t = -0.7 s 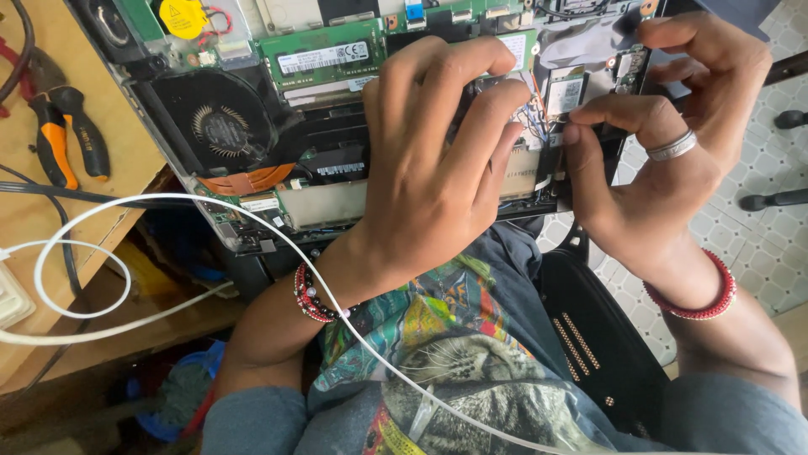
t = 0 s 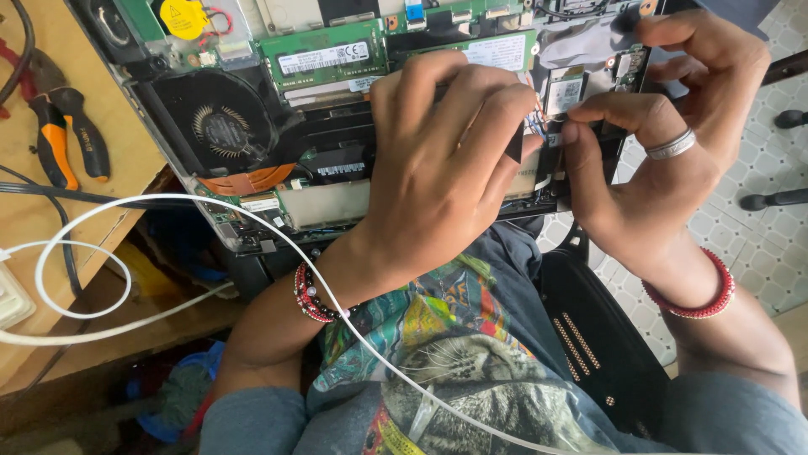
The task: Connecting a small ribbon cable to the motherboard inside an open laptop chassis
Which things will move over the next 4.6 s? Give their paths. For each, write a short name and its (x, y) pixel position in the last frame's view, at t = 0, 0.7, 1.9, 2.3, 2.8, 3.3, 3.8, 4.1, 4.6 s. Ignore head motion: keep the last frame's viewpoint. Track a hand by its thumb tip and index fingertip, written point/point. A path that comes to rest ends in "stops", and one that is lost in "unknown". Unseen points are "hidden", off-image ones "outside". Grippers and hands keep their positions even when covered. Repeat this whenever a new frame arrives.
left hand: (538, 130)/(527, 108) (552, 129)/(530, 115) (496, 126)/(541, 91) (496, 118)/(508, 135) (500, 128)/(509, 146) (514, 126)/(504, 147) (543, 135)/(503, 152) (521, 122)/(505, 155) (508, 119)/(505, 152)
right hand: (587, 107)/(577, 106) (587, 105)/(576, 102) (575, 112)/(530, 120) (583, 116)/(567, 91) (582, 113)/(573, 87) (581, 113)/(570, 88) (583, 116)/(547, 94) (580, 113)/(541, 109) (575, 115)/(564, 93)

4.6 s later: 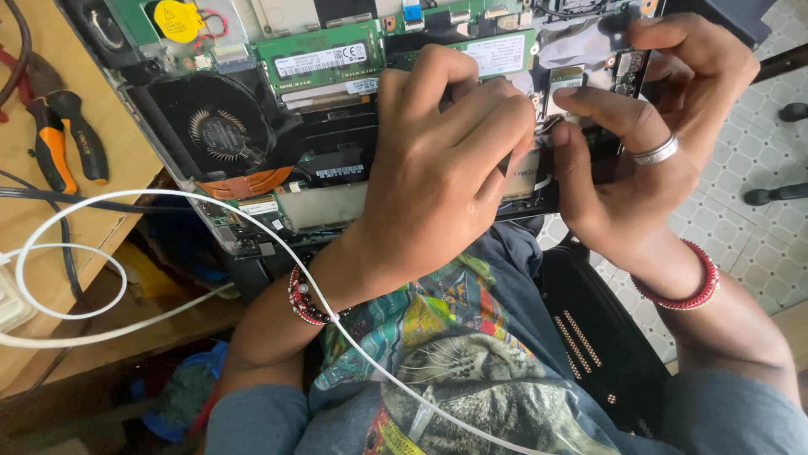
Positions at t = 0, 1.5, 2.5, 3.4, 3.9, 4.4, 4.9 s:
left hand: (504, 119)/(502, 152) (501, 135)/(510, 149) (506, 124)/(511, 146) (531, 125)/(516, 135) (511, 136)/(521, 131) (532, 125)/(520, 140) (515, 107)/(511, 144)
right hand: (572, 114)/(560, 92) (577, 125)/(562, 125) (588, 141)/(558, 142) (542, 147)/(557, 153) (561, 158)/(572, 152) (581, 121)/(556, 96) (566, 135)/(566, 121)

